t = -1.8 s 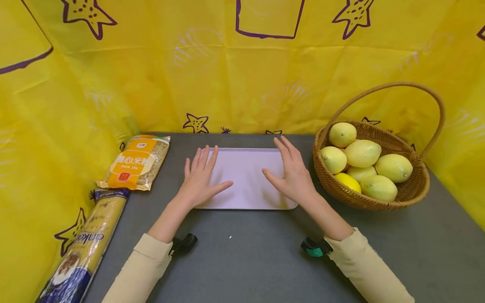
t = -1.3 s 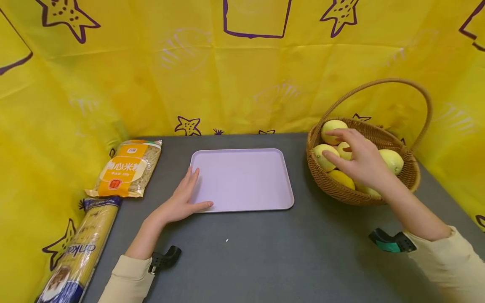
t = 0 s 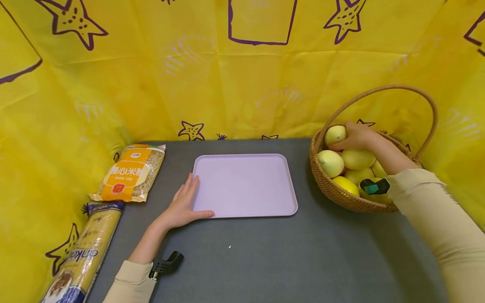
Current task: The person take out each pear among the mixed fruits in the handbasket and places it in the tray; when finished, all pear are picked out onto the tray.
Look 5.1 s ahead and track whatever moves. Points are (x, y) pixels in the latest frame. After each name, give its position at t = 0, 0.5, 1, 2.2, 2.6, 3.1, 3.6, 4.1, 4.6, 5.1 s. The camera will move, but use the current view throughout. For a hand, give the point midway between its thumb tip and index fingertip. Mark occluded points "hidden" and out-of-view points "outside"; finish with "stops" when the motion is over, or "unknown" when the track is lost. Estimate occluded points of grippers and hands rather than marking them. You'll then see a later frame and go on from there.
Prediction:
pale yellow pear: (336, 136) (337, 136) (344, 132) (338, 144) (301, 160) (265, 170) (239, 166) (219, 161) (209, 159) (208, 160)
right hand: (334, 138) (336, 138) (342, 130) (336, 141) (301, 158) (265, 168) (237, 165) (219, 158) (209, 155) (209, 157)

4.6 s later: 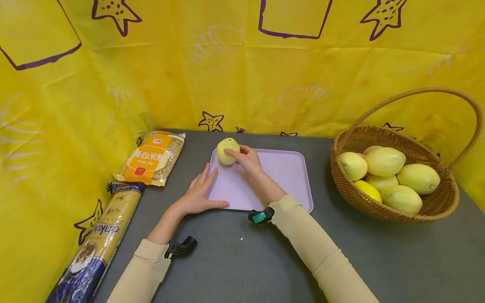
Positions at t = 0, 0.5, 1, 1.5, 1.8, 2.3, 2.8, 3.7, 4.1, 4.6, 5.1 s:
right hand: (228, 148) (227, 150) (227, 152) (228, 153) (236, 152) (253, 160) (278, 169) (348, 172) (370, 160) (379, 152) (377, 159)

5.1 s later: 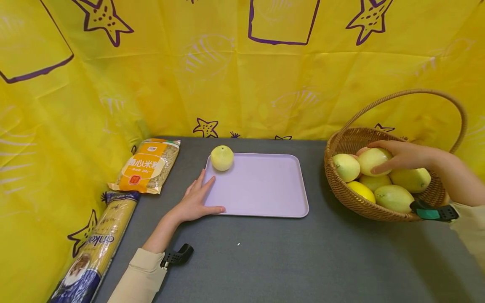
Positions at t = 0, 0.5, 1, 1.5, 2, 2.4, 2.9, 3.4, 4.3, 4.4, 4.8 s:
pale yellow pear: (376, 162) (376, 162) (381, 157) (378, 155) (365, 160) (344, 162) (311, 163) (286, 167) (266, 166) (266, 165) (259, 162)
right hand: (368, 159) (367, 162) (378, 154) (375, 150) (361, 155) (339, 157) (306, 160) (282, 165) (263, 162) (263, 161) (256, 159)

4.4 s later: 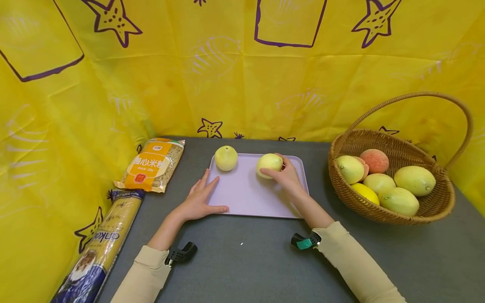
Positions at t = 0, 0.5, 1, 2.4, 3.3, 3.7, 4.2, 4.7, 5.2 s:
pale yellow pear: (270, 166) (264, 162) stops
right hand: (267, 162) (260, 160) (257, 157) (270, 167) (302, 176) (329, 173) (347, 169) (347, 163) (343, 168)

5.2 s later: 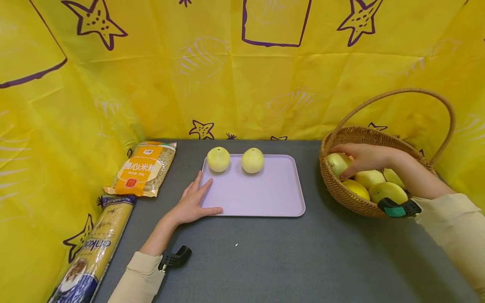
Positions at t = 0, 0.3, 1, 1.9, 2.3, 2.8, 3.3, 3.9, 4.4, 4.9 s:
pale yellow pear: (340, 165) (340, 166) (341, 165) (349, 160) (349, 159) (336, 156) (310, 160) (292, 166) (286, 164) (283, 163)
right hand: (333, 165) (332, 166) (334, 166) (349, 156) (350, 156) (338, 153) (310, 156) (290, 162) (287, 159) (284, 158)

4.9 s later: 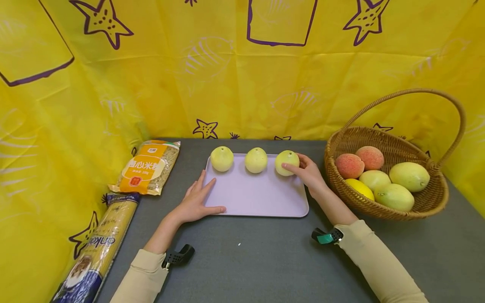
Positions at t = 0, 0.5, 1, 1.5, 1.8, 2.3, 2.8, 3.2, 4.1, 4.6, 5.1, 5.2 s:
right hand: (287, 158) (287, 158) (287, 159) (287, 162) (286, 162) (287, 161) (287, 155) (290, 147) (361, 175) (377, 191) (381, 199) (381, 200)

